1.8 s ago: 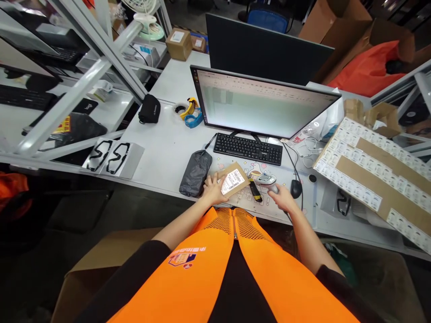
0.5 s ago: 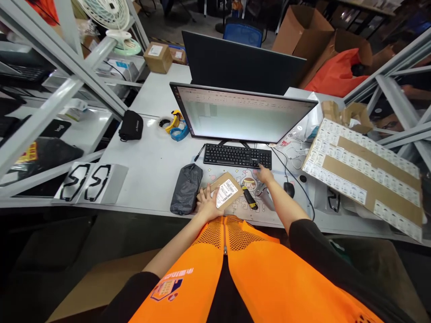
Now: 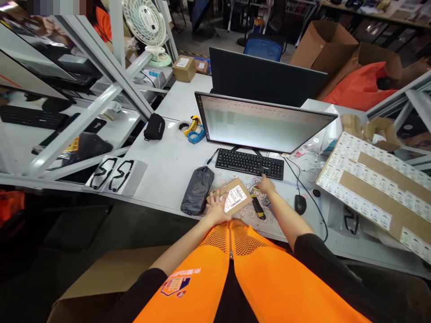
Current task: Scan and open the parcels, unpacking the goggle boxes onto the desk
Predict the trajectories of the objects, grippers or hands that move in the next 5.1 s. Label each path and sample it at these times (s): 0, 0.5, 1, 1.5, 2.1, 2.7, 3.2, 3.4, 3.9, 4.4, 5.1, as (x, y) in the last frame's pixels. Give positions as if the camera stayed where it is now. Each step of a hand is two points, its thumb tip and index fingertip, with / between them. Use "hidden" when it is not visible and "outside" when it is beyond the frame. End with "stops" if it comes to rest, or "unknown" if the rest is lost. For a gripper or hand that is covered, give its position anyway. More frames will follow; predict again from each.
small cardboard parcel with yellow tape: (234, 197) (232, 204) (234, 192) (233, 193) (239, 200) (241, 204) (239, 201) (239, 201) (235, 197) (237, 200) (236, 201)
yellow and black utility knife: (259, 207) (259, 205) (259, 202) (265, 213) (259, 203) (267, 222) (261, 220) (266, 224) (243, 203) (276, 213) (262, 223)
right hand: (259, 182)/(263, 176) (253, 206)/(253, 197) (256, 193)/(252, 189) (254, 201)/(251, 198) (254, 189)/(251, 190) (262, 206)/(260, 200) (255, 213)/(252, 205) (262, 213)/(260, 207) (221, 201)/(216, 191) (274, 215)/(265, 204) (242, 213)/(239, 206)

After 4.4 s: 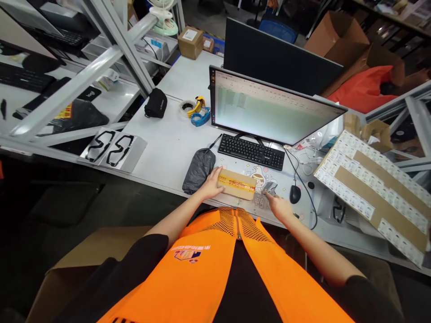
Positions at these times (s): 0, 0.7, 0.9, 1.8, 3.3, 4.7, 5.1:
small cardboard parcel with yellow tape: (237, 185) (236, 186) (235, 185) (235, 183) (235, 183) (263, 205) hidden
yellow and black utility knife: (273, 199) (258, 203) stops
silver goggle box: hidden hidden hidden hidden (238, 184) (230, 200) (237, 194)
left hand: (223, 187)/(222, 167) (230, 183)/(236, 173) (231, 182)/(236, 175) (234, 180)/(234, 179) (216, 184)/(222, 181) (244, 177)/(237, 174) unknown
right hand: (271, 201)/(263, 191) (242, 197)/(239, 191) (240, 198)/(237, 193) (239, 195)/(238, 195) (261, 191)/(255, 190) (311, 216)/(289, 208) unknown

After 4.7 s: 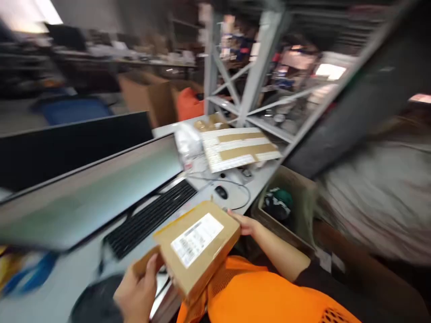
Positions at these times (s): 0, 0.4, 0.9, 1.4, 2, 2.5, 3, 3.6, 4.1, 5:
grey barcode scanner: (212, 213) (212, 213) (212, 213) (208, 211) (209, 204) (222, 229) (213, 214) (207, 214) stops
dark grey plastic mailer bag: (98, 303) (98, 303) (98, 303) (98, 303) (98, 303) (98, 303) (98, 303) (98, 303) (115, 299) (176, 245)
silver goggle box: (162, 294) (171, 270) (177, 252) (182, 257) (178, 251) (176, 246) outside outside outside outside

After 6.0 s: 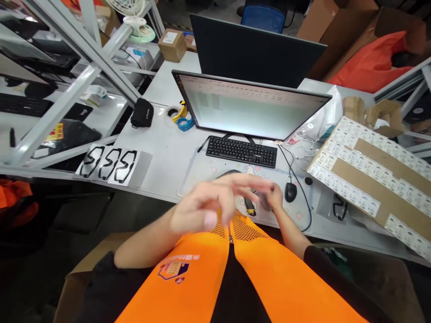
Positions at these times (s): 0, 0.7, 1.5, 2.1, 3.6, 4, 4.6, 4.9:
grey barcode scanner: (264, 197) (261, 192) (254, 188) (244, 184) (263, 188) stops
yellow and black utility knife: (250, 206) (250, 206) (250, 206) (250, 206) (250, 206) (250, 206) (249, 192) (220, 204)
dark grey plastic mailer bag: (230, 175) (226, 184) (217, 179) (219, 179) (212, 173) (208, 183) (216, 194) (212, 195)
left hand: (214, 218)/(224, 199) (217, 200)/(214, 180) (207, 184)/(209, 187) (215, 180)/(208, 177) (204, 175)/(202, 180) (210, 202)/(216, 199) (205, 196)/(204, 188) (203, 192)/(204, 194)
right hand: (268, 182)/(271, 179) (259, 172)/(260, 168) (256, 196)/(256, 196) (246, 193)/(246, 188) (258, 167)/(260, 164) (243, 172)/(247, 170) (247, 197)/(247, 188) (220, 208)/(221, 201)

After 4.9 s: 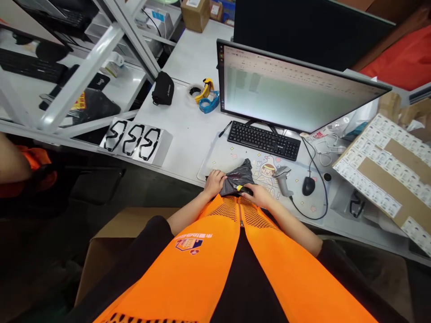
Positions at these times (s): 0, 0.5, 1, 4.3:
yellow and black utility knife: (245, 190) (246, 189) (267, 175) (268, 182)
left hand: (226, 177)/(226, 179) (225, 180)/(225, 183) (231, 181)/(231, 176) (204, 145)/(214, 146)
right hand: (243, 193)/(243, 187) (245, 192)/(249, 189) (264, 176)/(270, 173) (300, 193)/(309, 189)

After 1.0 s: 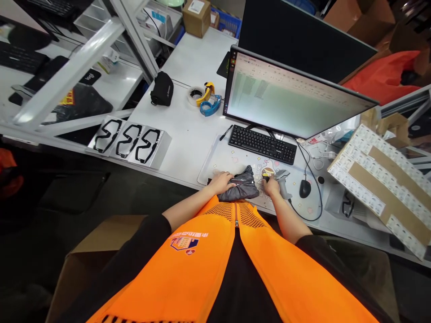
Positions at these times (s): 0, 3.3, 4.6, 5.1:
silver goggle box: hidden (223, 156) hidden (172, 152)
left hand: (234, 184)/(233, 179) (209, 147)/(219, 149) unknown
right hand: (264, 179)/(269, 177) (299, 195)/(306, 191) (281, 184)/(286, 181) (283, 174)/(292, 169)

